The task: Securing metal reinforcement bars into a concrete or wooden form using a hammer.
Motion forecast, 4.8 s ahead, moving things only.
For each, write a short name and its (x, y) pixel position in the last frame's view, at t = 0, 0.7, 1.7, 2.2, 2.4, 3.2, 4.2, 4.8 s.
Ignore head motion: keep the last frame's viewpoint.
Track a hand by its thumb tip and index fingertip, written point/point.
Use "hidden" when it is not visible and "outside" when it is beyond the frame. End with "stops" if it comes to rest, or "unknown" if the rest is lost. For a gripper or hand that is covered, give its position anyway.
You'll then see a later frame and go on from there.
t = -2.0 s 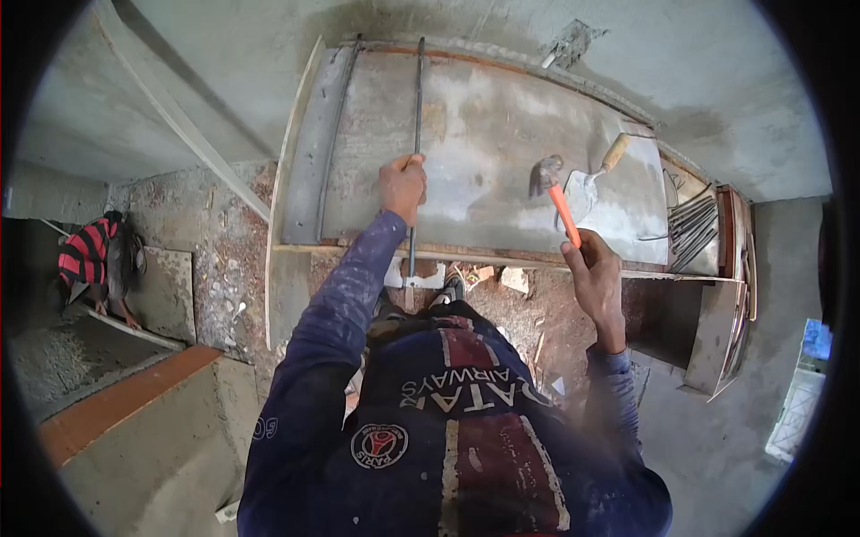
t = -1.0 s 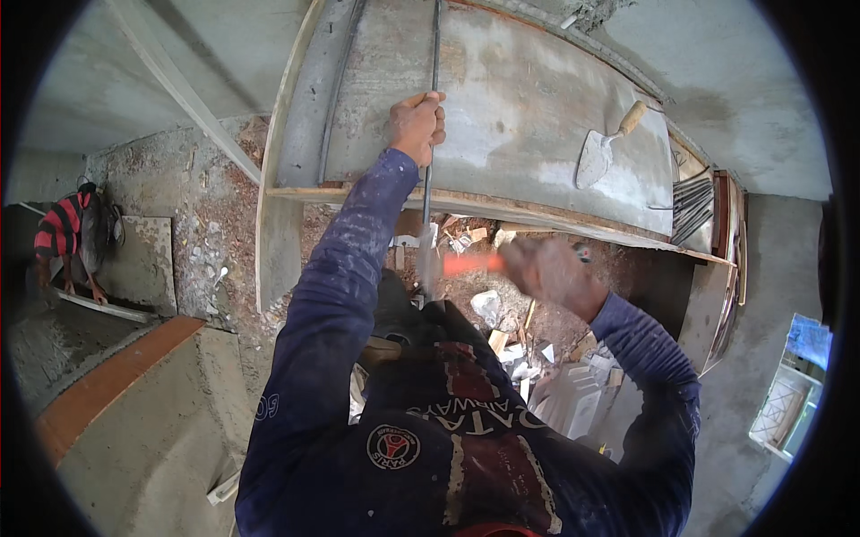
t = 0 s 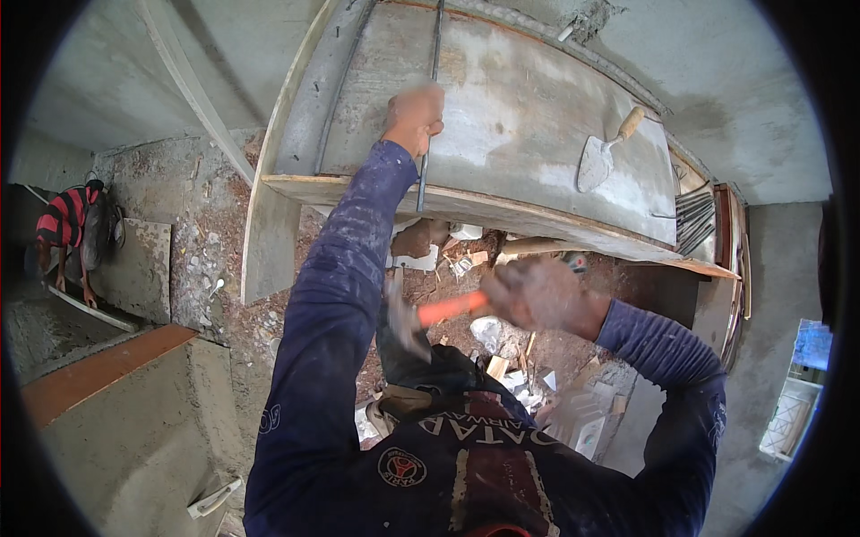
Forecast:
claw hammer with orange and black handle: (464, 305) (477, 285) (506, 227) (469, 345) (487, 252) (472, 351) (460, 344) (480, 254)
right hand: (490, 298)/(501, 283) (496, 291)/(516, 271) (535, 226)/(552, 230) (496, 312)/(509, 291) (507, 274)/(524, 259) (488, 341)/(508, 312) (485, 320)/(498, 300) (501, 255)/(520, 244)

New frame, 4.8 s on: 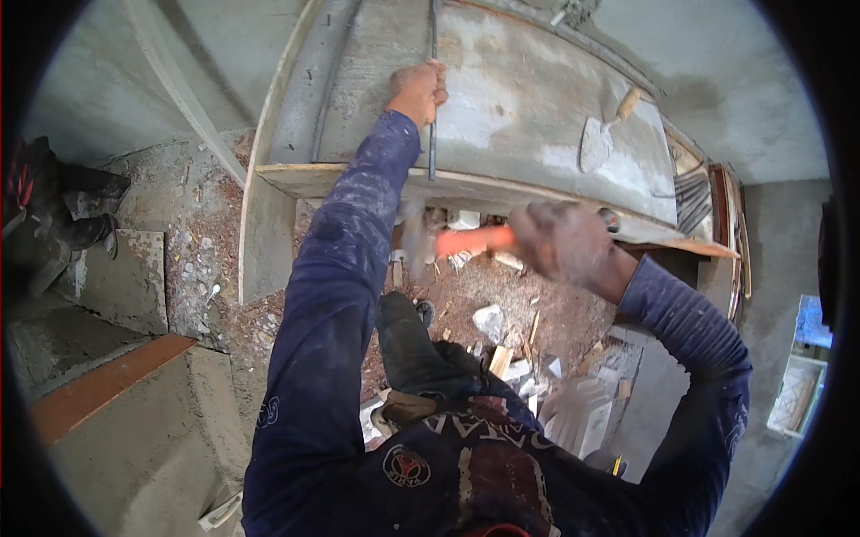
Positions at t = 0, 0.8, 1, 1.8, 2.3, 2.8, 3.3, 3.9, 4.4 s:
claw hammer with orange and black handle: (489, 238) (477, 332) (497, 225) (481, 307) (504, 197) (476, 306) (506, 248) (561, 151) (547, 113)
steel reinforcement bar: (434, 62) (433, 61) (432, 59) (430, 60) (431, 58) (431, 60) (433, 60) (428, 78) (417, 77)
left hand: (433, 61)/(443, 70) (433, 56)/(443, 65) (426, 54)/(437, 62) (431, 55)/(440, 65) (428, 56)/(438, 64) (432, 55)/(441, 63) (434, 54)/(444, 64) (429, 93)/(419, 89) (422, 93)/(414, 94)
right hand: (511, 237)/(529, 226) (502, 298)/(513, 276) (517, 230)/(540, 217) (506, 287)/(515, 266) (522, 208)/(540, 195) (497, 280)/(514, 252) (519, 269)/(544, 244) (566, 168)/(574, 190) (556, 128)/(562, 150)

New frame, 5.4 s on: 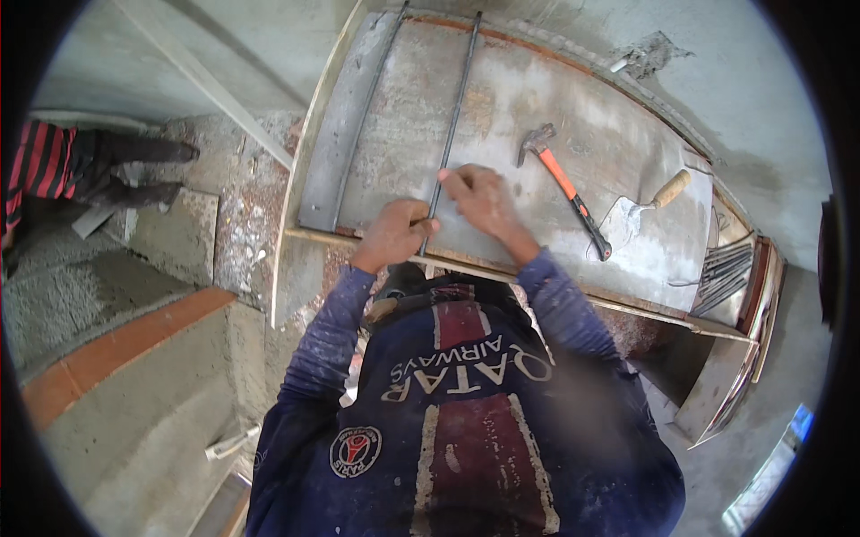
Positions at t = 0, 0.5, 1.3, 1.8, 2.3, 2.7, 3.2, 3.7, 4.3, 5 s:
left hand: (435, 225)/(417, 228) (438, 222)/(437, 228) (429, 232)/(412, 231) (431, 231)/(420, 224) (367, 192)/(357, 185) (351, 202)/(339, 199) (352, 205)/(342, 207) (406, 218)/(395, 203) (436, 235)/(436, 228) (436, 240)/(436, 231)
right hand: (451, 175)/(459, 183) (445, 168)/(451, 177) (437, 184)/(448, 185) (437, 181)/(454, 169) (461, 197)/(472, 191) (439, 194)/(453, 196) (443, 193)/(454, 197) (443, 181)/(453, 191) stops

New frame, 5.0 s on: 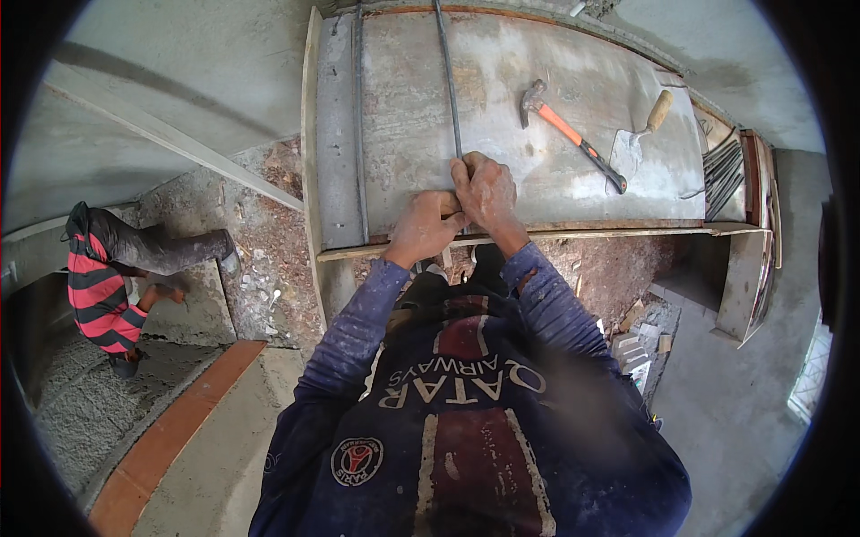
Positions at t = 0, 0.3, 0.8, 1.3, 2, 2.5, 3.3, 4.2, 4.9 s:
claw hammer with orange and black handle: (572, 134) (572, 134) (572, 134) (572, 134) (572, 134) (567, 134) (554, 128) (538, 130) (539, 138)
trowel with wooden handle: (638, 136) (638, 136) (638, 136) (638, 136) (638, 136) (638, 136) (638, 136) (638, 136) (692, 170)
left hand: (467, 219)/(462, 211) (469, 216)/(462, 210) (467, 216)/(458, 213) (464, 211)/(454, 209) (422, 221)/(410, 214) (426, 216)/(419, 217) (436, 212)/(419, 213) (464, 211)/(433, 199) (592, 174)/(556, 144)
right hand: (456, 162)/(464, 170) (456, 161)/(466, 171) (457, 161)/(467, 173) (453, 160)/(464, 168) (582, 148)/(593, 130) (592, 169)/(593, 149) (581, 169)/(587, 147) (612, 136)/(608, 111) (678, 187)/(682, 169)

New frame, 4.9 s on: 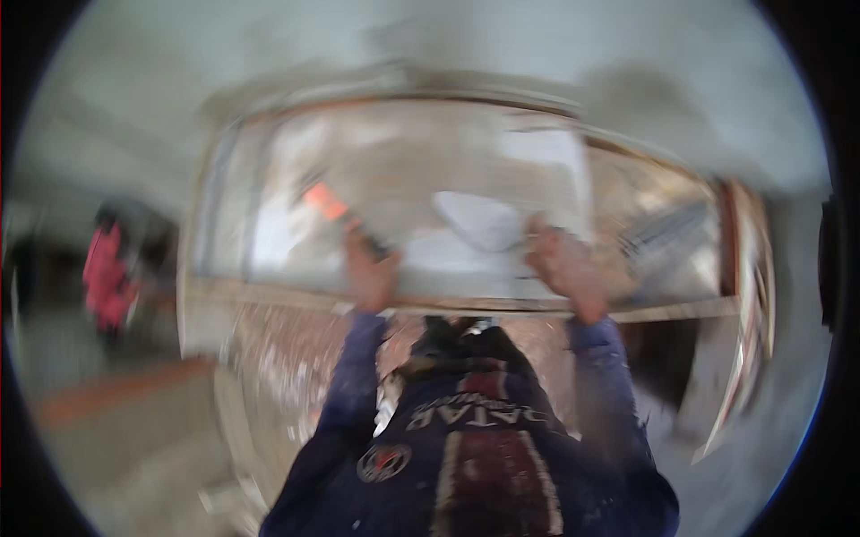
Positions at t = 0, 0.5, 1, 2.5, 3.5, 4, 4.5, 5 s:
claw hammer with orange and black handle: (344, 220) (300, 220) hidden (737, 323) (695, 283) (652, 249) (558, 291) (521, 264)
trowel with wooden handle: (508, 231) (681, 275) (726, 393) (730, 415) stops
steel reinforcement bar: hidden hidden hidden hidden (677, 262) (492, 405) (399, 363) (309, 278)
left hand: (398, 252)/(353, 225) (333, 234)/(315, 232) (442, 211)/(419, 192) (588, 212)/(581, 212) (631, 292)/(622, 290) (507, 437)/(500, 432) (435, 429)/(440, 420) (346, 365)/(357, 356)
right hand: (529, 258)/(536, 233) (654, 309)/(661, 305) (712, 391)/(712, 399) (721, 327)/(722, 329) (718, 250)/(723, 242) (628, 290)/(632, 284) (530, 330)/(544, 324) (488, 275)/(506, 285)

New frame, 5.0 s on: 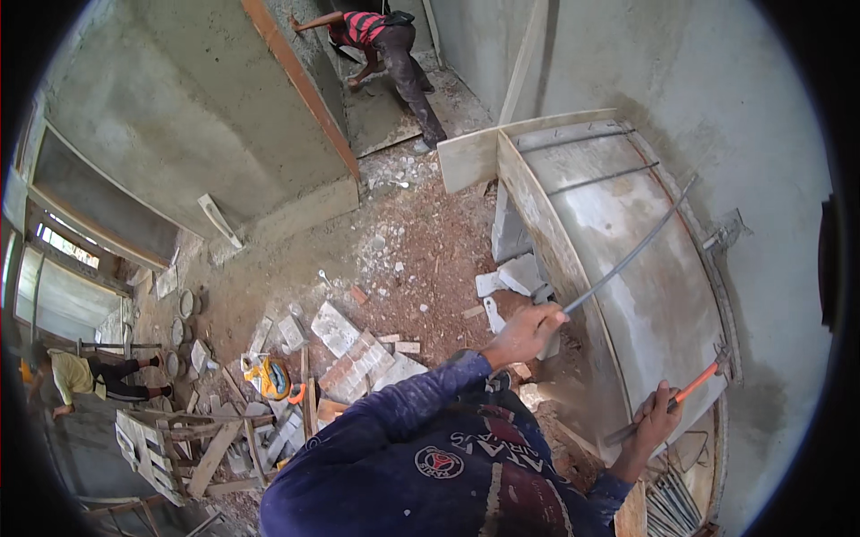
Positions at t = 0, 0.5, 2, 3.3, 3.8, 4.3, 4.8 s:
claw hammer with orange and black handle: (679, 396) (657, 383) (672, 375) (665, 351) (658, 348) (650, 344) (563, 327)
steel reinforcement bar: (625, 260) (633, 240) (620, 231) (619, 239) stops
left hand: (563, 316)/(558, 321) (582, 269)/(578, 279) (602, 239)/(600, 249) (606, 248)/(604, 260) (606, 249)/(605, 261) (606, 247)/(604, 258) (612, 246)/(611, 257)
right hand: (668, 380)/(663, 396) (653, 367)/(642, 380) (656, 364)/(648, 377) (646, 343)/(641, 358) (638, 339)/(633, 355) (632, 335)/(624, 350) (556, 335)/(572, 340)

